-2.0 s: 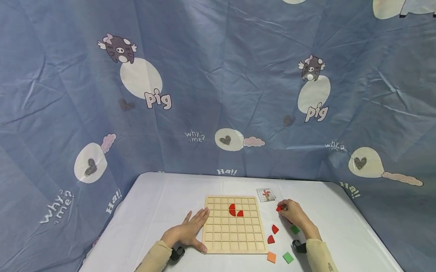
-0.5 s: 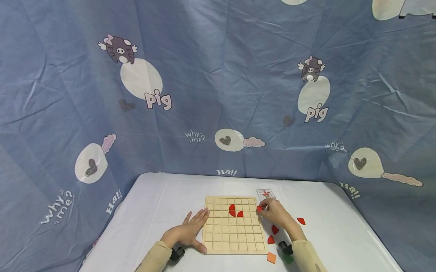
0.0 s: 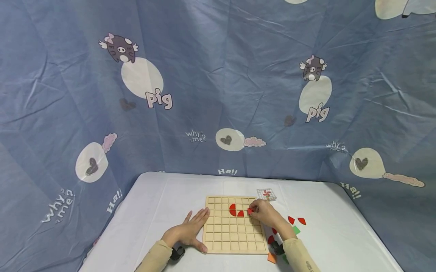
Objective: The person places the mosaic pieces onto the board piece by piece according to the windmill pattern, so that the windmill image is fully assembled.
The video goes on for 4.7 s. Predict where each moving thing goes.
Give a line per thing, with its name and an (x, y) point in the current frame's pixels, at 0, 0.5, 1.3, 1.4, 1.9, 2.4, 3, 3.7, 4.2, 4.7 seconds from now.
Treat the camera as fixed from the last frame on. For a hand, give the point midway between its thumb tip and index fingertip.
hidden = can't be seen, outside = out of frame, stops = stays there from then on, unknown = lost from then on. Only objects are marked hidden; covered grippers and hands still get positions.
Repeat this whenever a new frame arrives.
red quarter-circle mosaic piece: (275, 231) (275, 231) (275, 231) (275, 231) (275, 231) (275, 231) (275, 228) (274, 221) stops
right hand: (245, 211) (243, 213) (242, 214) (242, 214) (247, 210) (263, 215) (271, 229) (270, 224) stops

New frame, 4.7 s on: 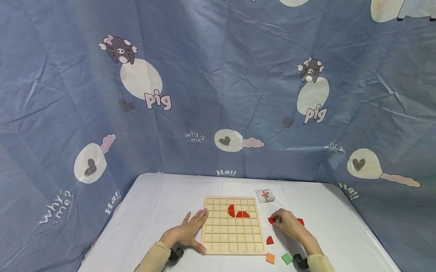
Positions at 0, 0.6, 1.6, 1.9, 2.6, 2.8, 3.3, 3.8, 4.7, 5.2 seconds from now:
red quarter-circle mosaic piece: (271, 221) (260, 216) (226, 220) stops
right hand: (267, 222) (255, 217) (221, 221) (219, 222) (220, 221) (220, 220) (220, 220) (221, 219) (220, 220) (223, 219)

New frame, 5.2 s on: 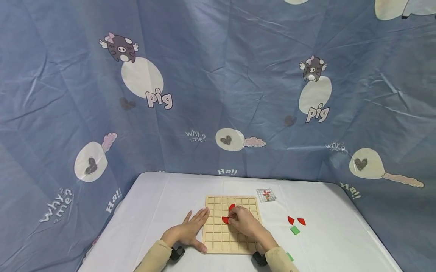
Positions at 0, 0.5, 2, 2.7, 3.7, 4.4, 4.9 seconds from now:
red quarter-circle mosaic piece: (272, 239) (272, 239) (272, 228) (273, 223) stops
right hand: (224, 218) (247, 221) (267, 230) (268, 225) stops

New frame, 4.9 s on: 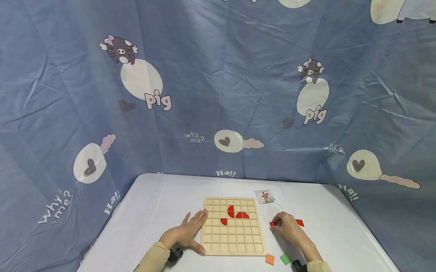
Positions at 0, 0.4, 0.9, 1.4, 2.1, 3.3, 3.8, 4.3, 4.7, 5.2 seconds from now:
red quarter-circle mosaic piece: (273, 224) (269, 221) (250, 220) (235, 220) (232, 220) stops
right hand: (267, 226) (262, 222) (244, 221) (228, 222) (225, 223) (227, 221) (232, 220) (256, 219) (278, 220) (284, 222)

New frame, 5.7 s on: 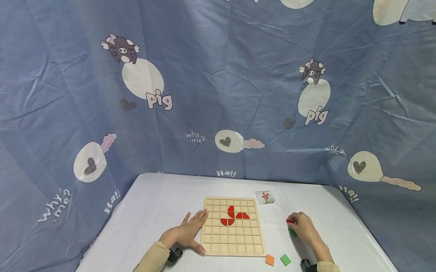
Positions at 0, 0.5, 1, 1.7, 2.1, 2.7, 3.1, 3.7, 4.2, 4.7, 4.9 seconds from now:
red quarter-circle mosaic piece: (290, 221) (286, 222) (288, 220) (285, 220) (285, 219) (283, 219) (270, 219) (247, 221) (240, 223) stops
right hand: (283, 223) (280, 222) (282, 220) (279, 221) (279, 220) (279, 221) (265, 220) (241, 222) (235, 223) stops

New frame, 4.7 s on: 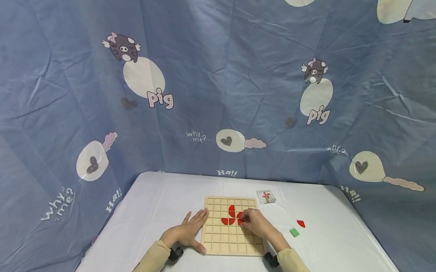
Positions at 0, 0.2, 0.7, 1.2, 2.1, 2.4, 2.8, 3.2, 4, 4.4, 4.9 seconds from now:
right hand: (236, 223) (235, 223) (235, 223) (241, 220) (287, 216) (296, 219) stops

